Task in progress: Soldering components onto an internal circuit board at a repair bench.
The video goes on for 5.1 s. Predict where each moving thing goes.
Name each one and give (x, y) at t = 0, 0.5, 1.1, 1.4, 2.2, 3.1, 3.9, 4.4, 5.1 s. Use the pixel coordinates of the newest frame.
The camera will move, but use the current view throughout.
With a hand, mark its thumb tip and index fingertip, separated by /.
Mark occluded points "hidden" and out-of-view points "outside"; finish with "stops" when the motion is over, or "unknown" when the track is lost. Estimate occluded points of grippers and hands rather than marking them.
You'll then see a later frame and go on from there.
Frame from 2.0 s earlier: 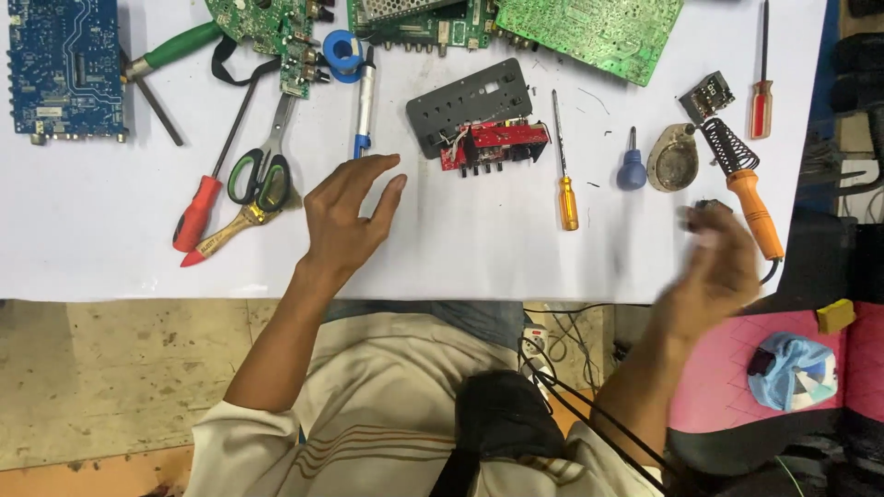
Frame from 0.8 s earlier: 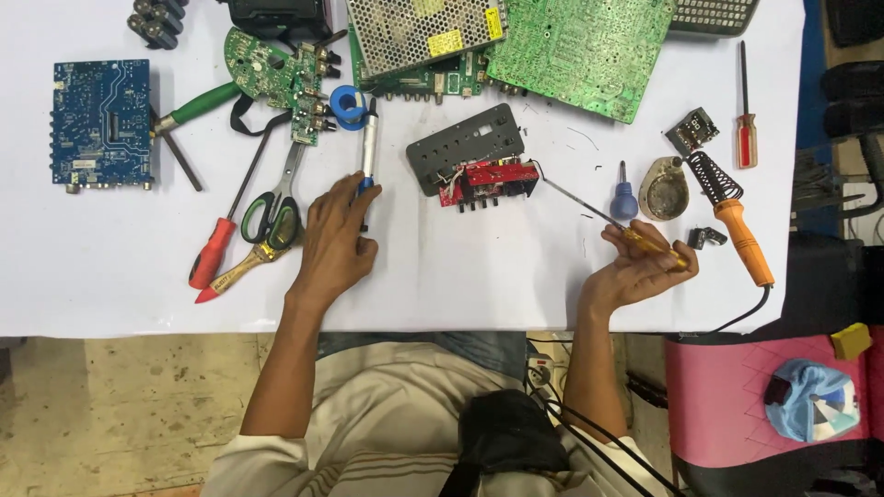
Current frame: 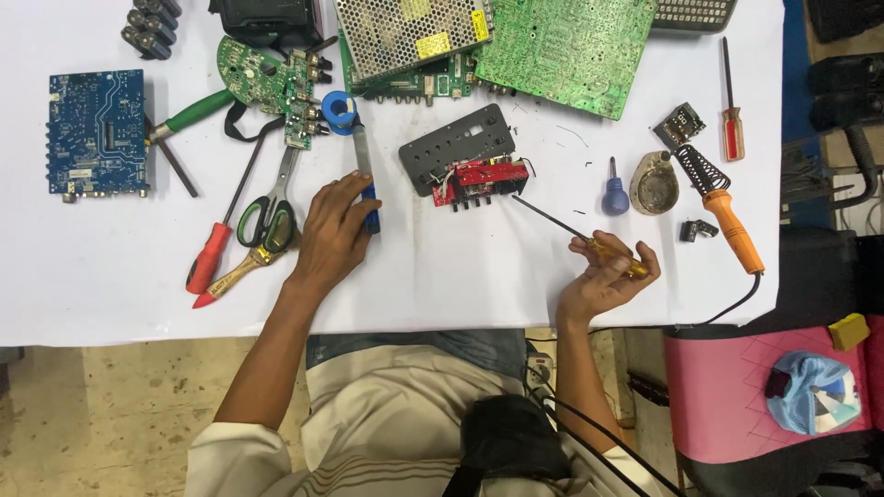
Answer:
yellow-handled screwdriver: (588, 242) (572, 242) (482, 243) (520, 245) (533, 223) (500, 234) (579, 226) (573, 200) (547, 171)
blue and silver desoldering pump: (366, 174) (402, 215) (456, 226) (440, 221) (438, 202) (471, 242) (446, 228) (454, 205) (461, 184)
red circuit board: (479, 181) (479, 181) (479, 181) (479, 181) (479, 181) (479, 181) (479, 181) (479, 181) (486, 161)
left hand: (370, 214)/(375, 202) (364, 167)/(376, 197) (415, 180)/(455, 212) (427, 192)/(444, 215) (412, 186)/(444, 193) (484, 262)/(473, 199) (399, 277)/(431, 198) (464, 220)/(457, 185) (470, 185)/(470, 167)
right hand: (629, 265)/(644, 248) (592, 253)/(622, 239) (474, 249)/(478, 232) (516, 251)/(520, 240) (527, 226)/(529, 218) (458, 265)/(469, 218) (517, 241)/(551, 197) (574, 199)/(573, 195) (536, 165)/(588, 145)

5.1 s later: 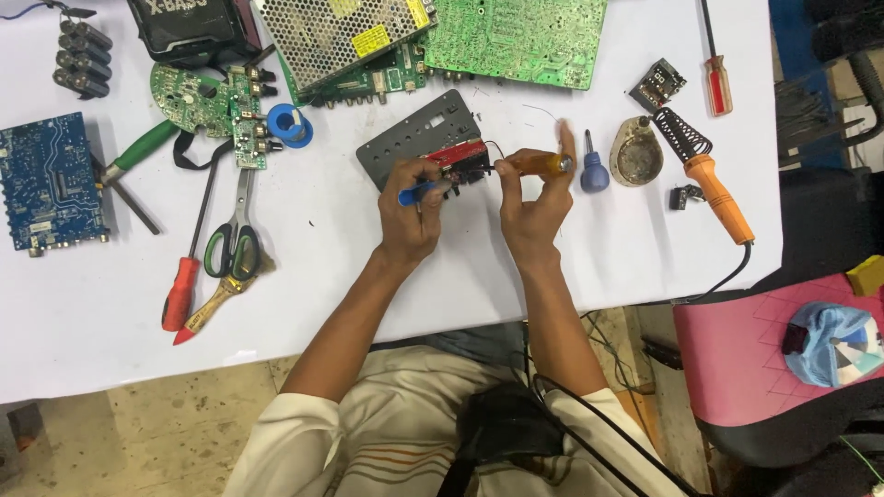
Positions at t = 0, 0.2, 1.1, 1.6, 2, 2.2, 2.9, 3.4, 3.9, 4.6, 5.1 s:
yellow-handled screwdriver: (514, 164) (502, 153) (499, 144) (499, 153) (506, 157) (516, 162) (515, 166) (593, 215) (622, 224) (591, 197) (591, 197)
blue and silver desoldering pump: (425, 189) (421, 207) (424, 193) (434, 194) (434, 195) (436, 205) (439, 203) (434, 207) stops
orange soldering iron: (702, 171) (702, 171) (702, 171) (702, 171) (702, 171) (702, 171) (702, 171) (702, 171) (702, 171) (702, 171) (739, 229)
left hand: (434, 191)/(435, 169) (429, 207)/(430, 186) (455, 188)/(438, 175) (458, 191)/(440, 167) (455, 193)/(439, 169) (455, 198)/(443, 175) (456, 203)/(450, 173) (449, 208)/(445, 179) stops
right hand: (503, 159)/(553, 132) (500, 153)/(560, 137) (507, 147)/(528, 114) (507, 154)/(529, 124) (506, 156)/(538, 119) (527, 160)/(554, 127) (519, 169)/(544, 137) (620, 238)/(658, 241) (629, 251)/(647, 266) (686, 221)/(766, 222) (767, 287)/(784, 269)

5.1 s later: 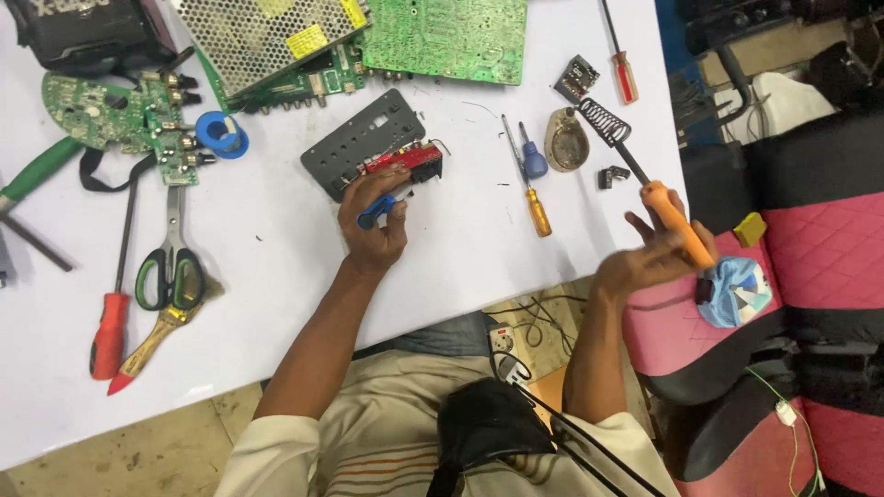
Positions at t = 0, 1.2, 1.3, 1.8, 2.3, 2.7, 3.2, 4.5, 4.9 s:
blue and silver desoldering pump: (385, 204) (381, 200) (382, 202) (394, 206) (390, 203) (388, 208) (386, 217) (389, 252) (390, 218)
orange soldering iron: (656, 196) (465, 192) (465, 194) (462, 197) (464, 193) (467, 193) (472, 195) (480, 202) (477, 204)
left hand: (401, 204)/(394, 176) (394, 197)/(394, 177) (394, 199)/(394, 179) (414, 203)/(405, 184) (405, 200)/(399, 181) (405, 204)/(398, 186) (400, 221)/(397, 200) (412, 251)/(412, 240) (409, 215)/(404, 207)
right hand: (685, 242)/(695, 226) (482, 197)/(498, 192) (480, 198)/(497, 195) (476, 203)/(493, 200) (493, 213)/(495, 198) (493, 214)/(495, 198) (508, 220)/(505, 198) (501, 255)/(523, 212) (507, 227)/(510, 210)

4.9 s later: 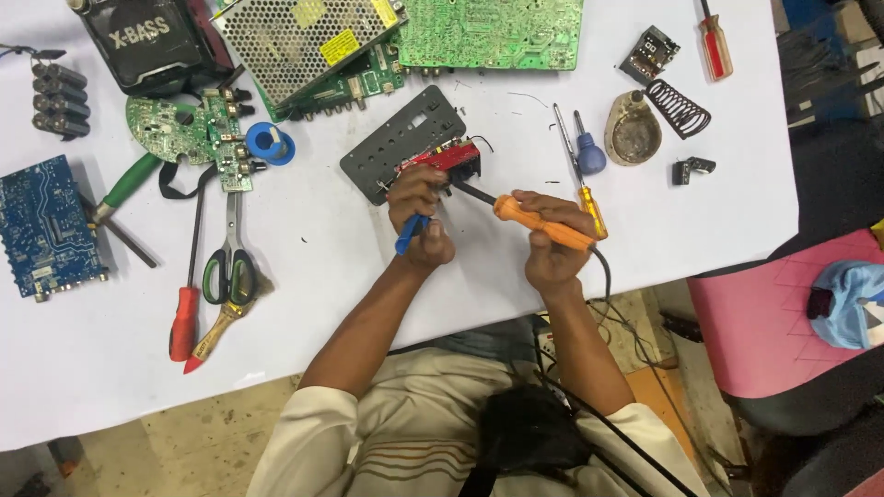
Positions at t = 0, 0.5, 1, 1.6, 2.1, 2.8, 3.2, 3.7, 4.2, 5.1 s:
blue and silver desoldering pump: (416, 224) (407, 209) (403, 206) (416, 205) (420, 202) (420, 215) (417, 212) (412, 221) (400, 226) (401, 231)
orange soldering iron: (510, 208) (493, 205) (497, 201) (497, 203) (499, 200) (502, 205) (496, 205) (479, 212) (481, 217) (471, 219)
left hand: (434, 222)/(431, 212) (422, 214)/(420, 197) (418, 211)/(416, 191) (429, 208)/(426, 189) (431, 203)/(429, 184) (435, 215)/(431, 199) (431, 213)/(426, 199) (426, 220)/(423, 203) (414, 224)/(410, 210) (419, 229)/(413, 213)
right hand: (540, 235)/(548, 214) (511, 226)/(519, 212) (518, 225)/(524, 210) (519, 228)/(526, 213) (517, 224)/(525, 212) (525, 230)/(533, 217) (515, 228)/(523, 217) (502, 241)/(512, 223) (505, 250)/(513, 227) (494, 245)/(504, 226)

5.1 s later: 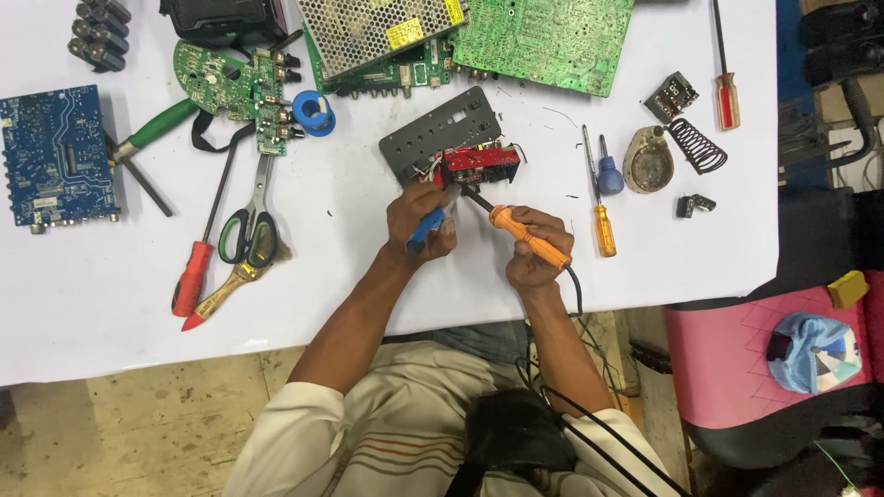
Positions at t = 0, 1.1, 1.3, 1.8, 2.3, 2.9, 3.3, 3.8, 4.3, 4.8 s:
blue and silver desoldering pump: (432, 220) (435, 211) (438, 209) (441, 222) (438, 209) (444, 214) (442, 215) (450, 210) (452, 208) (445, 219)
orange soldering iron: (503, 218) (518, 211) (516, 213) (522, 209) (524, 210) (520, 209) (518, 209) (527, 208) (528, 209) (582, 243)
left hand: (451, 220)/(446, 205) (451, 214)/(447, 197) (453, 212)/(450, 197) (457, 224)/(453, 209) (455, 212)/(452, 196) (458, 217)/(456, 198) (460, 217)/(456, 198) (465, 211)/(462, 192) (466, 211)/(464, 193) (466, 225)/(468, 209)
right hand: (522, 245)/(531, 230) (536, 235)/(543, 223) (536, 238)/(543, 224) (543, 233)/(551, 222) (545, 234)/(552, 221) (543, 234)/(549, 221) (545, 233)/(549, 220) (551, 231)/(557, 220) (552, 231)/(559, 221) (625, 305)/(625, 284)

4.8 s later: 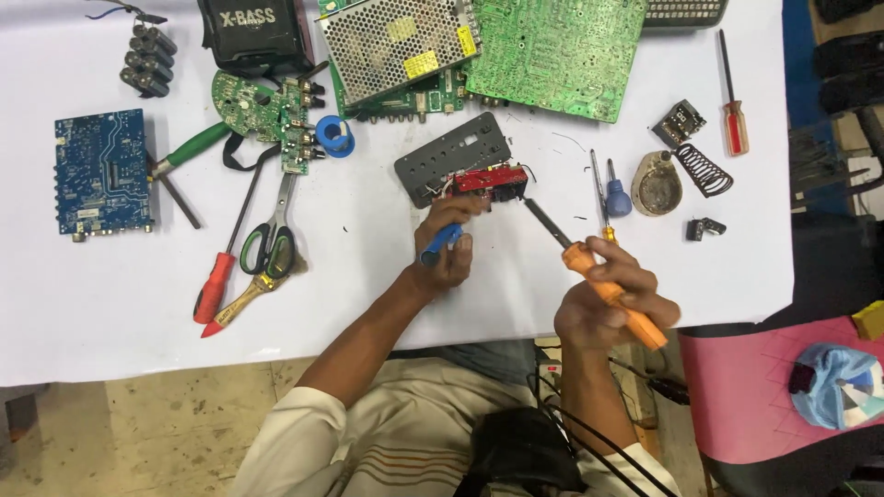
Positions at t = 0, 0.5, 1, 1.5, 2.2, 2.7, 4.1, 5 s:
blue and silver desoldering pump: (449, 235) (491, 290) (505, 333) (483, 338) (429, 231) (439, 236) (447, 224) (441, 217)
orange soldering iron: (579, 258) (537, 296) (549, 353) (528, 353) (555, 239) (534, 231) (521, 228) (522, 227)
left hand: (469, 240)/(471, 225) (496, 296)/(495, 281) (502, 338)/(505, 307) (481, 351)/(496, 321) (448, 241)/(444, 226) (457, 241)/(450, 226) (462, 220)/(458, 210) (455, 220)/(461, 211)
right hand: (621, 318)/(622, 299) (507, 323)/(488, 276) (536, 388)/(481, 320) (483, 337)/(464, 314) (626, 279)/(586, 223) (577, 275)/(550, 237) (538, 247)/(546, 235) (535, 242)/(542, 231)

